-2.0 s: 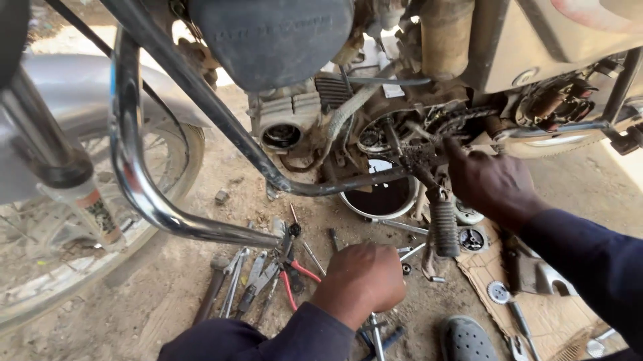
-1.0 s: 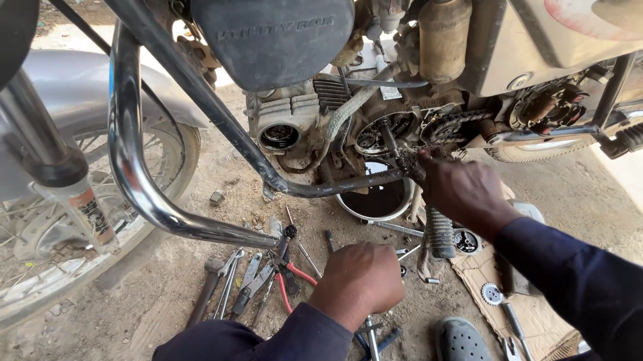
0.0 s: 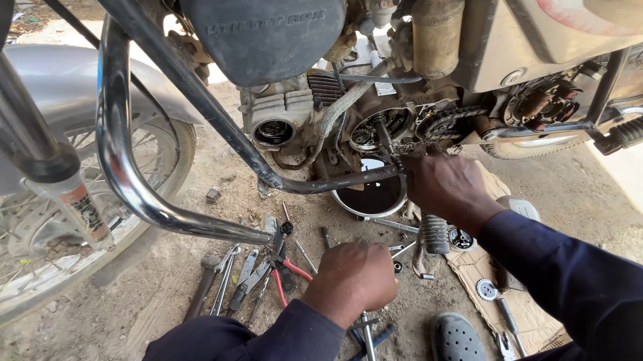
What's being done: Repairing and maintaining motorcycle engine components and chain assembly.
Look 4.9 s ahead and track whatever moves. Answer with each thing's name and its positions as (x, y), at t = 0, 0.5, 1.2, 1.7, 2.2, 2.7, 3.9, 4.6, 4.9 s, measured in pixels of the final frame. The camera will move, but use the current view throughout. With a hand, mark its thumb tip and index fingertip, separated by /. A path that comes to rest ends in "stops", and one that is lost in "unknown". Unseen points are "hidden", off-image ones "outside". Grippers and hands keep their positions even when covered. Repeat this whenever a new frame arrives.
small toothbrush-style cleaning brush: (402, 160) (389, 157) (384, 158) (403, 152) (385, 159) (386, 162) (381, 167) stops
right hand: (415, 168)/(408, 169) (405, 161)/(392, 155) (403, 165)/(387, 158) (416, 161)/(403, 151) (401, 167)/(390, 160) (401, 171)/(389, 164) (393, 176)/(384, 170) (394, 180)/(387, 171) (391, 176)/(385, 166)

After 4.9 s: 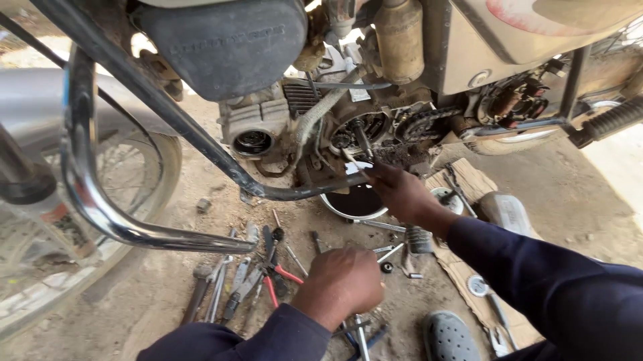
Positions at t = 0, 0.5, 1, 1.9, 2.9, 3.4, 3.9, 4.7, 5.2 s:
small toothbrush-style cleaning brush: (361, 170) (353, 165) (351, 167) (372, 179) (371, 188) (365, 185) (363, 181) (363, 184) (370, 182)
right hand: (372, 178)/(367, 169) (366, 178)/(358, 168) (363, 177)/(351, 177) (381, 174)/(373, 197) (374, 185)/(370, 196) (367, 190)/(372, 199) (370, 188)/(368, 197) (366, 201)/(367, 206) (369, 192)/(371, 204)

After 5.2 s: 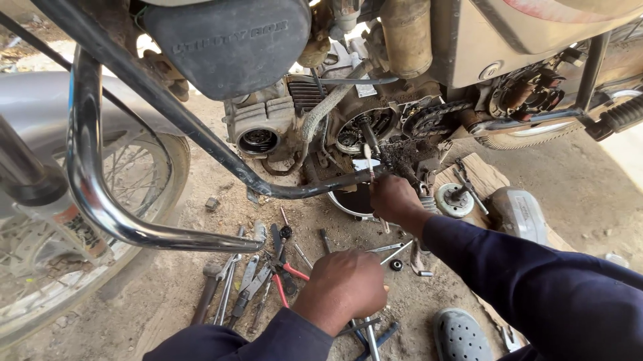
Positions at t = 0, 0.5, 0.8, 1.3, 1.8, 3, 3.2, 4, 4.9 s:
small toothbrush-style cleaning brush: (372, 174) (363, 168) (383, 161) (372, 177) (382, 167) (346, 178) (373, 174) (358, 172) (360, 174)
right hand: (371, 185)/(374, 197) (373, 186)/(372, 190) (385, 174)/(391, 187) (374, 189)/(373, 193) (381, 177)/(382, 192) (348, 186)/(351, 199) (374, 190)/(378, 199) (362, 180)/(365, 195) (369, 177)/(365, 197)

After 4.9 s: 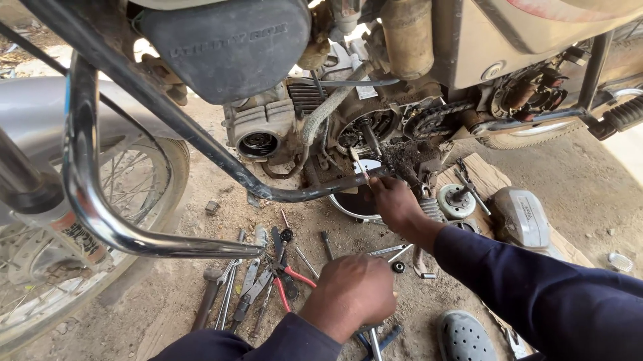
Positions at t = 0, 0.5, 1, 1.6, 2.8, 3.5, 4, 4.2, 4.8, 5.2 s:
small toothbrush-style cleaning brush: (365, 175) (345, 166) (352, 169) (359, 171) (409, 130) (392, 116) (402, 118) (410, 126) (413, 109) (416, 112)
left hand: (379, 299)/(370, 296) (382, 300)/(373, 292) (382, 302)/(375, 298) (389, 302)/(377, 298) (389, 293)/(385, 294) (385, 295)/(379, 297) (385, 292)/(379, 297) (381, 294)/(377, 296) (387, 294)/(382, 299) (384, 293)/(382, 297)
right hand: (374, 178)/(370, 198) (352, 175)/(345, 194) (361, 176)/(356, 196) (366, 180)/(368, 198) (430, 134)/(427, 130) (413, 128)/(419, 119) (427, 128)/(432, 133) (434, 136)/(440, 158) (440, 108)/(442, 109) (424, 119)/(430, 125)

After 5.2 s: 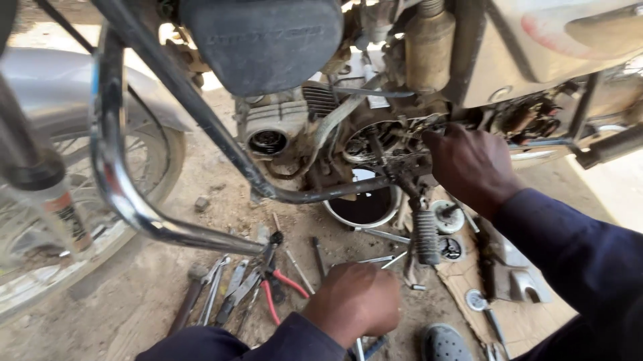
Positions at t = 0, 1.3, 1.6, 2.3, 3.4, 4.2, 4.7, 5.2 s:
small toothbrush-style cleaning brush: (426, 130) (409, 141) (412, 144) (409, 166) (395, 172) (389, 161) (389, 167) (386, 176)
right hand: (433, 138)/(438, 145) (421, 187)/(414, 144) (422, 182)/(418, 144) (416, 186)/(409, 155) (414, 184)/(402, 161) (406, 172)/(390, 160) (397, 173)/(384, 168) (400, 184)/(387, 174)

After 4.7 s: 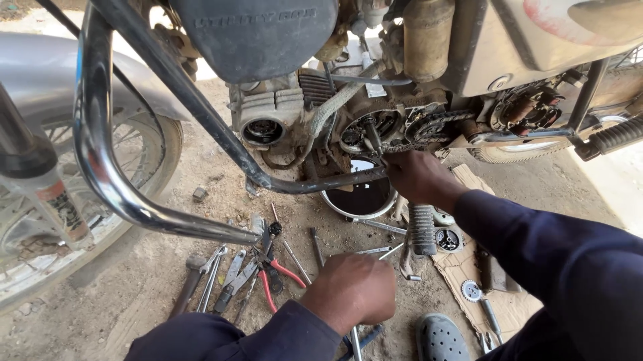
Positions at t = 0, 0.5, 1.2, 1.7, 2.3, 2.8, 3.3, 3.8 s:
small toothbrush-style cleaning brush: (384, 158) (381, 168) (384, 167) (387, 163) (304, 151) (279, 129) (278, 132) (289, 128)
left hand: (368, 296)/(366, 300) (368, 300)/(367, 301) (371, 301)/(368, 300) (368, 303)/(365, 304) (396, 305)/(384, 305) (386, 305)/(377, 302) (384, 312)/(376, 307) (376, 308)/(375, 304)
right hand: (392, 164)/(379, 160) (395, 175)/(382, 166) (387, 181)/(382, 169) (394, 172)/(383, 162) (338, 170)/(322, 146) (306, 146)/(288, 122) (309, 148)/(284, 125) (321, 143)/(294, 127)

